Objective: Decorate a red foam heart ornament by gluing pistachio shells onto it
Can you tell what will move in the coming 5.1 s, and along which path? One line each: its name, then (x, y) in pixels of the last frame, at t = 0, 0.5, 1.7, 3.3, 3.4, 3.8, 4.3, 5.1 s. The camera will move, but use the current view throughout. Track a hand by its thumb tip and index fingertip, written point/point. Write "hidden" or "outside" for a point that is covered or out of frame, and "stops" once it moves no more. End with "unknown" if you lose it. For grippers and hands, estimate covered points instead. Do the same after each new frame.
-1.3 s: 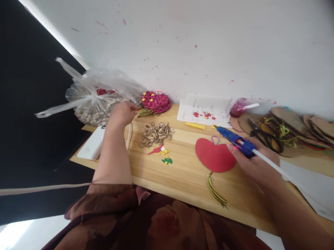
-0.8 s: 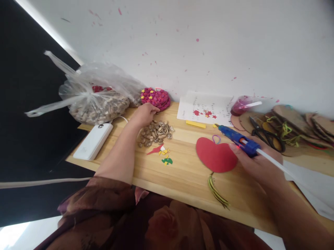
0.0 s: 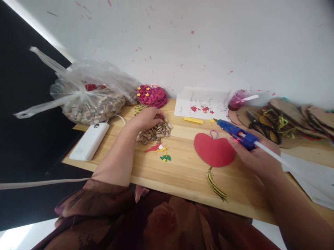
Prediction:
blue hot glue gun: (237, 133) (241, 132) (244, 131) (241, 131) (239, 131) (244, 127) (251, 128) (226, 135)
pistachio shell: hidden (163, 124) (188, 128) (218, 142) (217, 142) (220, 142) (220, 142) (219, 147)
left hand: (162, 120)/(164, 119) (163, 125)/(161, 123) (188, 132)/(187, 127) (218, 145)/(216, 141) (218, 145)/(216, 141) (220, 145)/(217, 140) (220, 145)/(217, 141) (222, 152)/(218, 148)
right hand: (230, 138)/(235, 135) (232, 137)/(236, 131) (232, 136)/(233, 139) (227, 140)/(227, 139) (227, 139)/(231, 135) (232, 139)/(239, 136) (238, 136)/(237, 148) (219, 149)/(220, 149)

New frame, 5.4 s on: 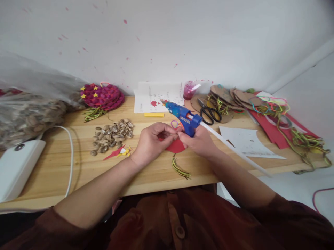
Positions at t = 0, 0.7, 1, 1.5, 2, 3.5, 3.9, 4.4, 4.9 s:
blue hot glue gun: (184, 117) (186, 113) (190, 112) (198, 107) (196, 107) hidden (203, 113) (204, 113) (200, 115)
pistachio shell: (177, 134) (173, 133) (174, 137) hidden hidden (145, 136) stops
left hand: (179, 136)/(175, 134) (183, 139)/(173, 131) (181, 138)/(173, 135) (155, 137)/(155, 137) (144, 130)/(148, 130) (145, 127)/(148, 126) (144, 126)/(149, 124) (140, 125)/(144, 123) (144, 136)/(149, 137)
right hand: (177, 134)/(178, 134) (176, 131)/(178, 133) (179, 130)/(182, 132) (189, 121)/(192, 124) (186, 121)/(190, 125) unknown

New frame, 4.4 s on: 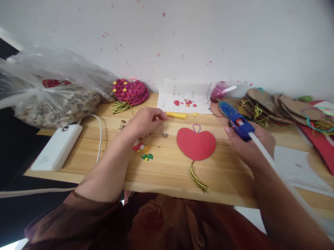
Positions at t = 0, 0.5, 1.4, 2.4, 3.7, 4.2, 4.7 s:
blue hot glue gun: (236, 121) (229, 123) (228, 123) (229, 124) (303, 169) (296, 168) (298, 171)
left hand: (161, 124)/(166, 122) (164, 135)/(168, 137) (145, 135)/(152, 133) (157, 129)/(159, 129) (160, 133)/(159, 132) (160, 130)/(160, 129) (160, 131)/(161, 131)
right hand: (225, 129)/(234, 131) (222, 130)/(231, 129) (223, 130)/(233, 130) (223, 130)/(232, 130) (307, 180)/(308, 166) (311, 181)/(309, 168) unknown

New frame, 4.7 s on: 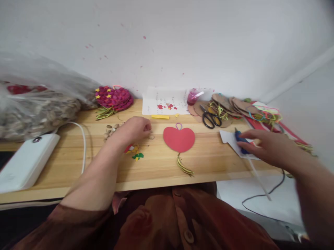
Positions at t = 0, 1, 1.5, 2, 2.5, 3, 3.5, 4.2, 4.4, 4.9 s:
black-handled scissors: (209, 117) (198, 123) (181, 129) (179, 129) (179, 129) (181, 130) (184, 132) (185, 135) stops
pistachio shell: hidden (161, 115) (166, 118) (165, 118) (166, 120) (166, 122) (166, 125) (165, 127) (165, 128) (166, 130)
left hand: (148, 132)/(149, 132) (160, 116)/(160, 112) (163, 120)/(165, 115) (165, 123)/(166, 117) (166, 124)/(166, 120) (166, 124)/(164, 122) (165, 128)/(166, 125) (163, 131)/(164, 127) (164, 131)/(164, 128) (164, 133)/(164, 130)

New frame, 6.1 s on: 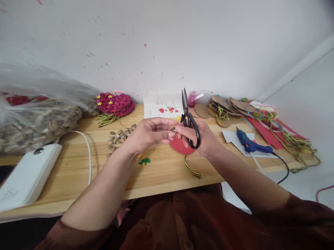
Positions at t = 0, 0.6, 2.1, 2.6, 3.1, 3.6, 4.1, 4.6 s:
black-handled scissors: (188, 119) (188, 118) (186, 135) (186, 135) (187, 135) (189, 136) (189, 138) (190, 139)
left hand: (177, 134)/(176, 125) (178, 133)/(178, 126) (179, 132)/(173, 123) (179, 132)/(173, 125) (179, 132)/(172, 126) (177, 133)/(175, 127) (175, 136)/(175, 130) (174, 135)/(174, 132)
right hand: (174, 127)/(179, 132) (174, 129)/(180, 130) (185, 140)/(194, 138) (182, 141)/(191, 138) (182, 140)/(193, 139) (186, 140)/(196, 140) (187, 144)/(196, 142) (189, 145)/(198, 143)

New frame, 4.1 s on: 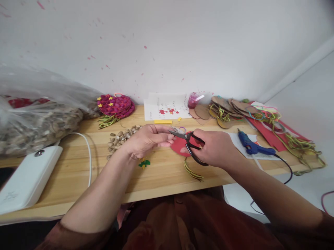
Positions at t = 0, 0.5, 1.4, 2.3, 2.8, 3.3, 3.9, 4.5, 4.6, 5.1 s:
black-handled scissors: (189, 140) (190, 141) (191, 140) (189, 141) (188, 141) (188, 141) (191, 155) (189, 164) (190, 164) (193, 161)
pistachio shell: (174, 133) (174, 134) (171, 136) (170, 138) (168, 138) (167, 138) (153, 132) hidden hidden hidden
left hand: (175, 138)/(176, 132) (174, 137)/(174, 134) (171, 138)/(170, 138) (172, 144)/(171, 141) (171, 145)/(173, 142) (171, 145)/(171, 142) (154, 137)/(157, 134) (145, 144)/(152, 142) (143, 144)/(151, 141) (146, 144)/(147, 145)
right hand: (188, 146)/(196, 144) (190, 147)/(199, 145) (187, 147)/(197, 143) (190, 144)/(197, 140) (187, 145)/(194, 141) (188, 144)/(196, 141) (182, 162)/(197, 162) (191, 167)/(186, 181) (193, 169)/(187, 180) (193, 172)/(188, 179)

